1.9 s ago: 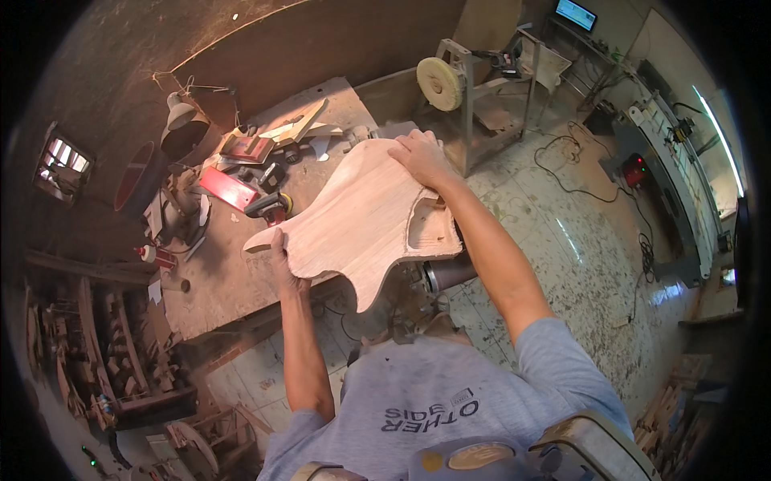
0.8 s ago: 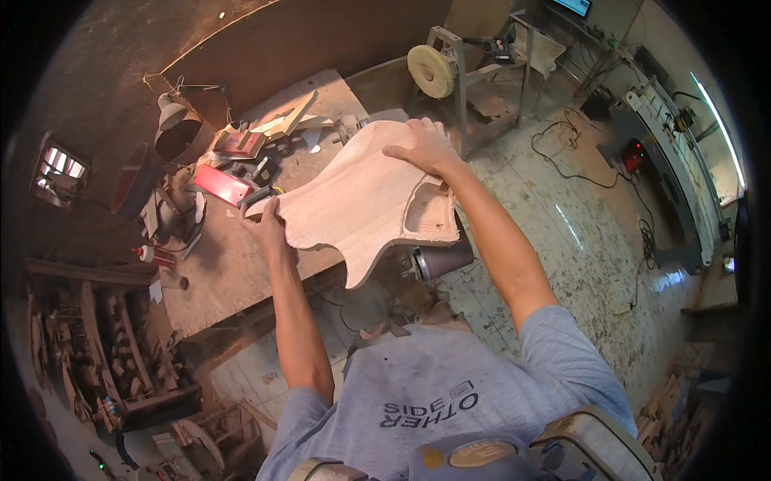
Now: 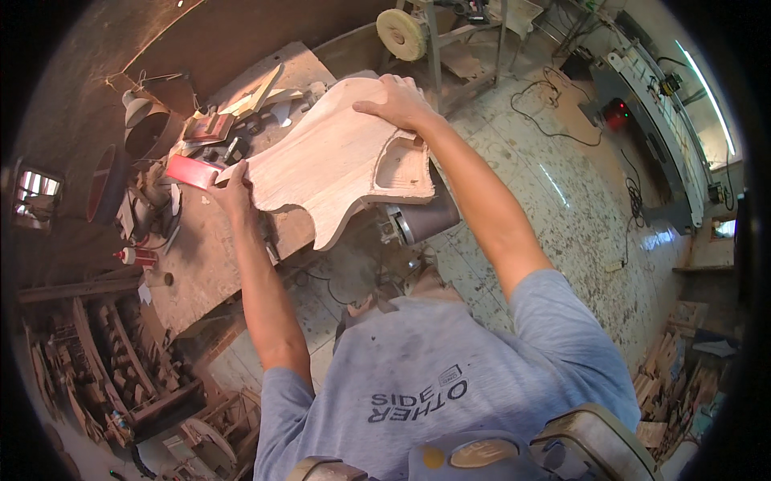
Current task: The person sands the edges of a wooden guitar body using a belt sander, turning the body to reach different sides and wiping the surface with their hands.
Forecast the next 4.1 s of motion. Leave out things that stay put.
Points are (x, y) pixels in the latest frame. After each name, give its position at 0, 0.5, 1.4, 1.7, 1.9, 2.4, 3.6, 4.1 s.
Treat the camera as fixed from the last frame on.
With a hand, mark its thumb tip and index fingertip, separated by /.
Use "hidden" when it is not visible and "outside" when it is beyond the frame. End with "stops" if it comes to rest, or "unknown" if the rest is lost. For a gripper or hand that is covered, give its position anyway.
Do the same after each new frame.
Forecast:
wooden guitar body: (334, 161) (335, 162) (344, 166) (378, 151) (423, 142) (457, 143) (368, 153) (341, 176)
left hand: (246, 161)/(218, 170) (246, 172)/(221, 183) (266, 164)/(243, 172) (308, 133)/(282, 133) (364, 110)/(335, 103) (416, 97)/(387, 85) (334, 151)/(307, 162) (320, 188)/(289, 157)
right hand: (355, 110)/(382, 82) (354, 109)/(377, 79) (366, 115)/(389, 85) (407, 106)/(430, 92) (463, 106)/(477, 97) (516, 120)/(519, 115) (405, 89)/(406, 79) (350, 112)/(357, 88)

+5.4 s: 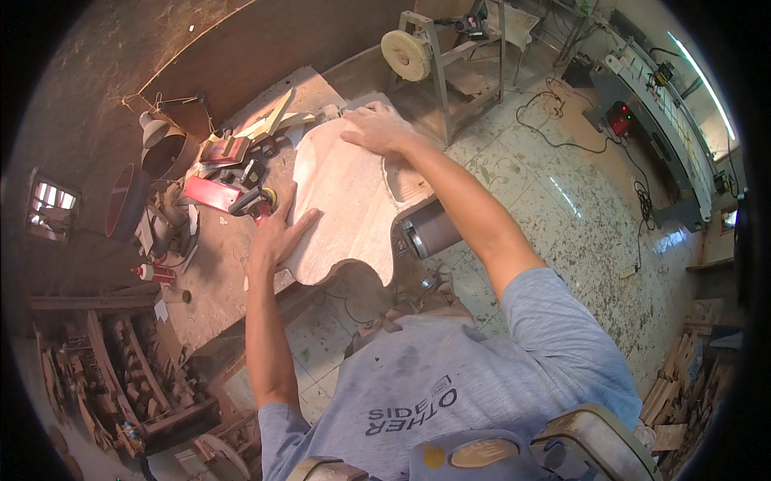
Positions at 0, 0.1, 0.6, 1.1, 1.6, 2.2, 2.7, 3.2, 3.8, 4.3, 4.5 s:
wooden guitar body: (343, 198) (345, 198) (371, 189) (402, 166) (459, 156) (459, 151) (446, 152) (454, 159) (451, 154) (396, 156) (375, 168)
left hand: (319, 213)/(291, 187) (321, 212)/(293, 185) (346, 199)/(320, 168) (372, 169)/(340, 153) (430, 133)/(402, 117) (431, 128)/(402, 111) (415, 128)/(388, 110) (426, 134)/(397, 113) (419, 133)/(390, 114) (370, 156)/(332, 148) (361, 182)/(323, 176)
right hand: (344, 136)/(348, 114) (346, 134)/(350, 112) (378, 130)/(386, 109) (428, 117)/(439, 98) (512, 134)/(510, 122) (512, 130)/(511, 120) (501, 129)/(502, 118) (511, 139)/(512, 127) (504, 130)/(504, 120) (443, 115)/(445, 106) (415, 118)/(419, 112)

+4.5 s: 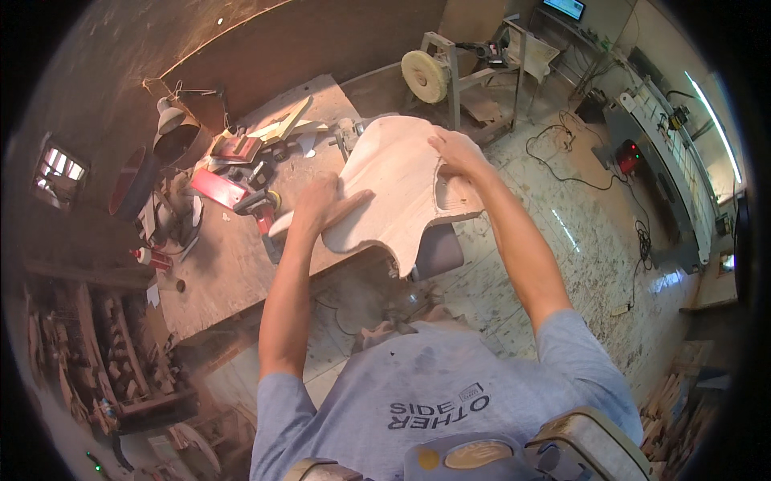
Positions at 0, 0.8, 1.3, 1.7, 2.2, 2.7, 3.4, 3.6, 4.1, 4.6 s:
wooden guitar body: (385, 186) (351, 212) (382, 200) (359, 209) (360, 211) (361, 215) (371, 241) (372, 240) (363, 244) (361, 218)
left hand: (370, 198)/(334, 187) (331, 230)/(288, 195) (364, 220)/(328, 180) (334, 232)/(307, 184) (330, 234)/(305, 189) (333, 231)/(305, 185) (337, 223)/(306, 175) (336, 220)/(303, 178) (331, 222)/(303, 176) (330, 231)/(306, 181)
right hand: (430, 141)/(434, 135) (370, 147)/(373, 148) (415, 147)/(417, 145) (391, 165)/(392, 153) (391, 162)/(395, 148) (397, 161)/(403, 144) (407, 153)/(410, 141) (406, 155)/(408, 142) (407, 155)/(407, 146) (396, 164)/(406, 148)

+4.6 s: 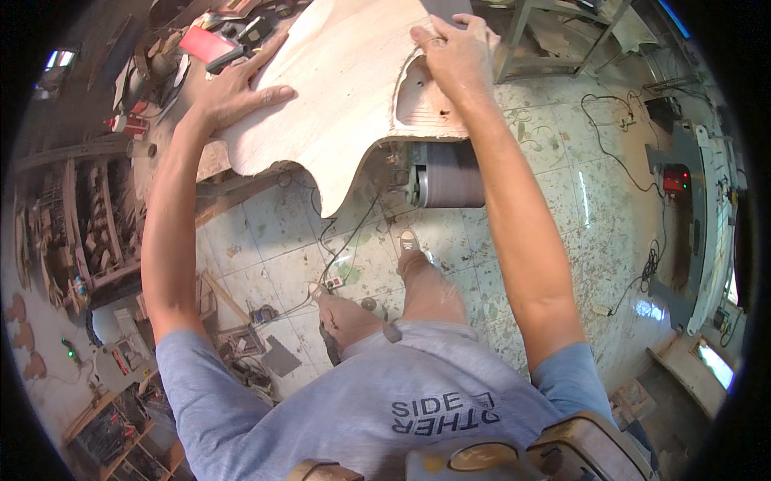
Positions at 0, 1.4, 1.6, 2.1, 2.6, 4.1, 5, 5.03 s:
wooden guitar body: (343, 90) (327, 137) (322, 138) (326, 127) (349, 72) (239, 158) (206, 121) (203, 122)
green belt sander with purple-grey belt: (447, 172) (447, 172) (447, 172) (447, 172) (447, 172) (424, 81) (428, 76) (429, 76)
left hand: (294, 100)/(283, 35) (300, 87)/(279, 27) (302, 87)/(280, 29) (298, 80)/(279, 24) (287, 101)/(278, 41) (278, 189)/(328, 173) (253, 142)/(294, 125) (250, 144)/(290, 125)
right hand: (413, 33)/(435, 22) (421, 22)/(437, 11) (419, 25)/(435, 15) (433, 23)/(447, 17) (406, 36)/(424, 23) (468, 118)/(461, 118) (498, 135)/(490, 132) (499, 134)/(491, 131)

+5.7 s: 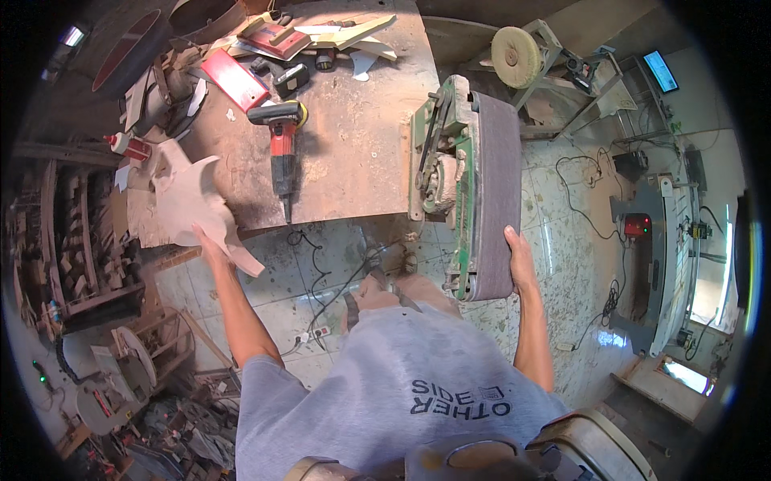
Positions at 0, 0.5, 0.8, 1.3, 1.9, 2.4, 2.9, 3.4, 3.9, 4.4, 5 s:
wooden guitar body: (193, 201) (214, 182) (223, 163) stops
green belt sander with purple-grey belt: (472, 192) (470, 184) (469, 181) (458, 161) (437, 163) (420, 173) (444, 181) (443, 177) (437, 171) stops
left hand: (193, 225)/(207, 218) (225, 193)/(207, 209) (424, 57)/(429, 62) (395, 71)/(405, 83) (402, 57)/(405, 60) (385, 54)/(385, 66) (342, 76)/(331, 61) (330, 405)/(327, 405) (341, 423)/(340, 421) (302, 404)/(296, 403) (238, 259)/(248, 263)
right hand: (507, 228)/(500, 221) (502, 227)/(498, 221) (501, 231)/(496, 226) (505, 202)/(505, 189) (469, 197)/(471, 189) (454, 201)/(461, 188) (466, 201)/(469, 191) (475, 163)/(469, 162) (504, 215)/(484, 220) (476, 296)/(472, 305) (473, 285)/(470, 291)

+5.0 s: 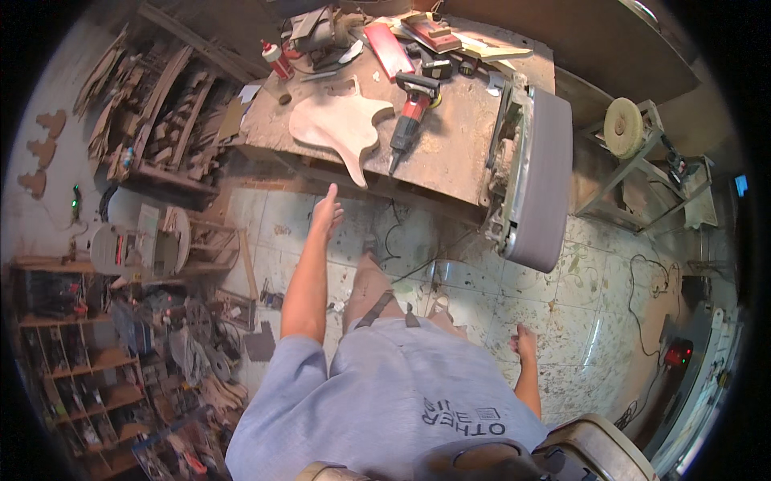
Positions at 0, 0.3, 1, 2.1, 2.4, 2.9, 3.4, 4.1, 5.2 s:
wooden guitar body: (337, 121) (342, 123) (302, 113) (551, 186) (533, 158) (547, 171) (596, 222) (566, 175) (511, 149)
left hand: (331, 187)/(335, 200) (379, 158)/(381, 171) (340, 201)/(334, 197) (490, 123)/(469, 129) (465, 99)/(449, 101) (506, 109)/(493, 92) (587, 162)/(576, 135) (537, 125)/(514, 98) (492, 117)/(496, 95)
right hand: (519, 324)/(514, 329) (489, 362)/(485, 372) (486, 309)/(484, 303) (618, 223)/(607, 225) (604, 201)/(601, 205) (600, 219)/(595, 224) (623, 286)/(617, 288) (613, 226)/(615, 222) (580, 186)/(578, 183)

